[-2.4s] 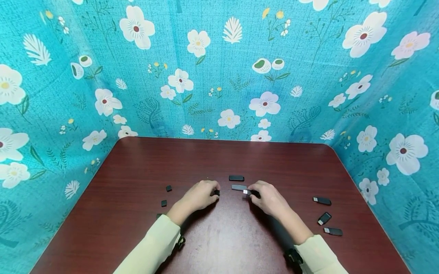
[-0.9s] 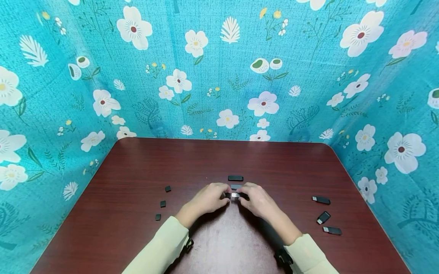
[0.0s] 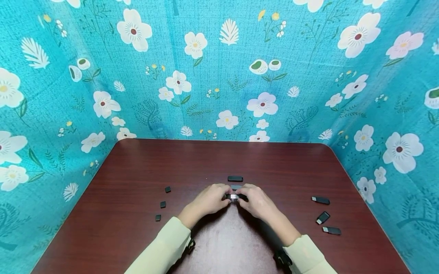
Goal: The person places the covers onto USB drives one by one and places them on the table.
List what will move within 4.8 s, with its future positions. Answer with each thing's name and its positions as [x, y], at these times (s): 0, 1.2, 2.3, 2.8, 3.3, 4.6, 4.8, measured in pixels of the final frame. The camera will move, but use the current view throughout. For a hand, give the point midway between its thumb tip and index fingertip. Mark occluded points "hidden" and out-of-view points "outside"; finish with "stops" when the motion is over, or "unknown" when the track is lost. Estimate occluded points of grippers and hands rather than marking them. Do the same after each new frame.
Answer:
left hand: [235, 199] [236, 195] [237, 198] [235, 199] [235, 200] [226, 194] [220, 192]
right hand: [240, 197] [240, 194] [244, 199] [244, 200] [244, 201] [257, 195] [263, 193]

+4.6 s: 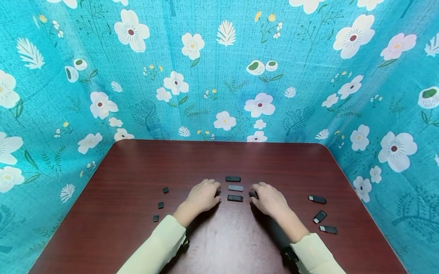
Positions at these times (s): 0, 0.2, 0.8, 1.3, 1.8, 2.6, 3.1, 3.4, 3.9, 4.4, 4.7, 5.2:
black USB drive: [318, 199] [318, 199] [318, 199] [318, 199] [318, 199] [318, 199] [315, 198] [315, 197] [316, 196] [317, 196] [315, 194] [305, 193]
small black USB cap: [165, 190] [165, 190] [165, 190] [165, 190] [165, 190] [165, 190] [164, 190] [164, 190] [165, 188] [166, 189] [167, 187] [173, 186]
left hand: [223, 194] [218, 192] [202, 191] [190, 190] [181, 190] [171, 190] [168, 191] [168, 191] [169, 190] [167, 190] [169, 189] [177, 187]
right hand: [255, 194] [260, 193] [275, 193] [286, 196] [299, 197] [314, 198] [320, 198] [320, 199] [319, 199] [322, 198] [320, 197] [309, 195]

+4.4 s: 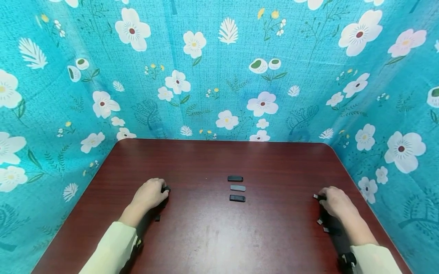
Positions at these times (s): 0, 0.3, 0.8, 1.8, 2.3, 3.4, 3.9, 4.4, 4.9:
black USB drive: [320, 197] [319, 195] [308, 194] [285, 198] [281, 199] [272, 201] [269, 202] [263, 203] [257, 205]
small black USB cap: [167, 189] [168, 186] [175, 186] [188, 188] [193, 191] [205, 197] [209, 199] [214, 199] [219, 201]
left hand: [169, 190] [171, 189] [179, 187] [194, 189] [199, 192] [210, 198] [215, 200] [220, 201] [225, 202]
right hand: [326, 199] [324, 198] [313, 196] [289, 199] [284, 200] [274, 201] [270, 201] [266, 203] [259, 204]

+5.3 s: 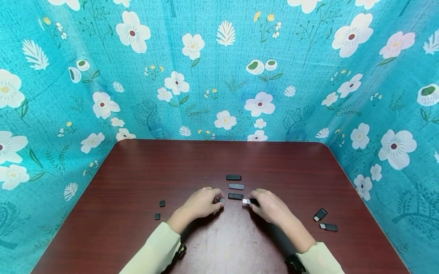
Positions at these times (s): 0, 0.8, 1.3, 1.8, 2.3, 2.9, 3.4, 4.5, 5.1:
black USB drive: [251, 202] [246, 202] [243, 202] [242, 202] [240, 203] [239, 202] [239, 204] [238, 208] [238, 208]
small black USB cap: [222, 200] [228, 201] [231, 202] [232, 202] [232, 203] [232, 202] [232, 204] stops
left hand: [227, 202] [234, 203] [236, 204] [238, 204] [238, 206] [238, 204] [238, 205] [237, 209] [235, 208]
right hand: [253, 203] [249, 203] [246, 204] [245, 204] [244, 205] [243, 204] [243, 207] [245, 211] [247, 210]

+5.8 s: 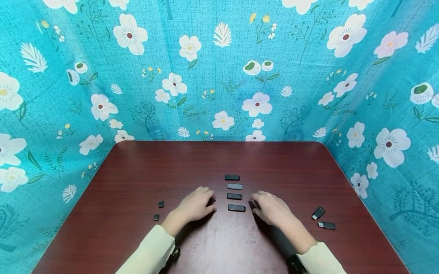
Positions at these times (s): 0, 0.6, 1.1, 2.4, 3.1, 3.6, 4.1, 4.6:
left hand: [218, 204] [208, 203] [201, 202] [179, 202] [171, 204] [167, 206] stops
right hand: [256, 206] [264, 204] [271, 205] [295, 206] [310, 208] [316, 211] [324, 212] [324, 214]

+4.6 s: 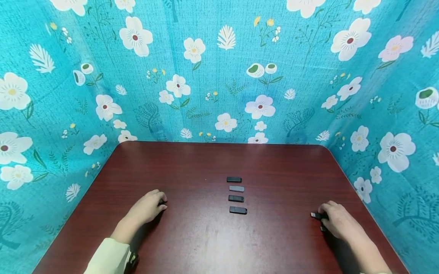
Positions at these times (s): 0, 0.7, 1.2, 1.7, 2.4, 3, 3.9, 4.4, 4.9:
black USB drive: [319, 215] [311, 211] [298, 210] [288, 211] [274, 210] [267, 211] [255, 214] [250, 216] [246, 216]
small black USB cap: [163, 202] [169, 199] [177, 201] [182, 201] [198, 206] [207, 209] [221, 213] [226, 215] [231, 216]
left hand: [169, 205] [174, 201] [183, 204] [189, 202] [203, 208] [213, 211] [227, 215] [232, 216] [237, 217]
right hand: [326, 217] [315, 213] [302, 214] [293, 213] [278, 212] [272, 213] [260, 216] [254, 216] [250, 217]

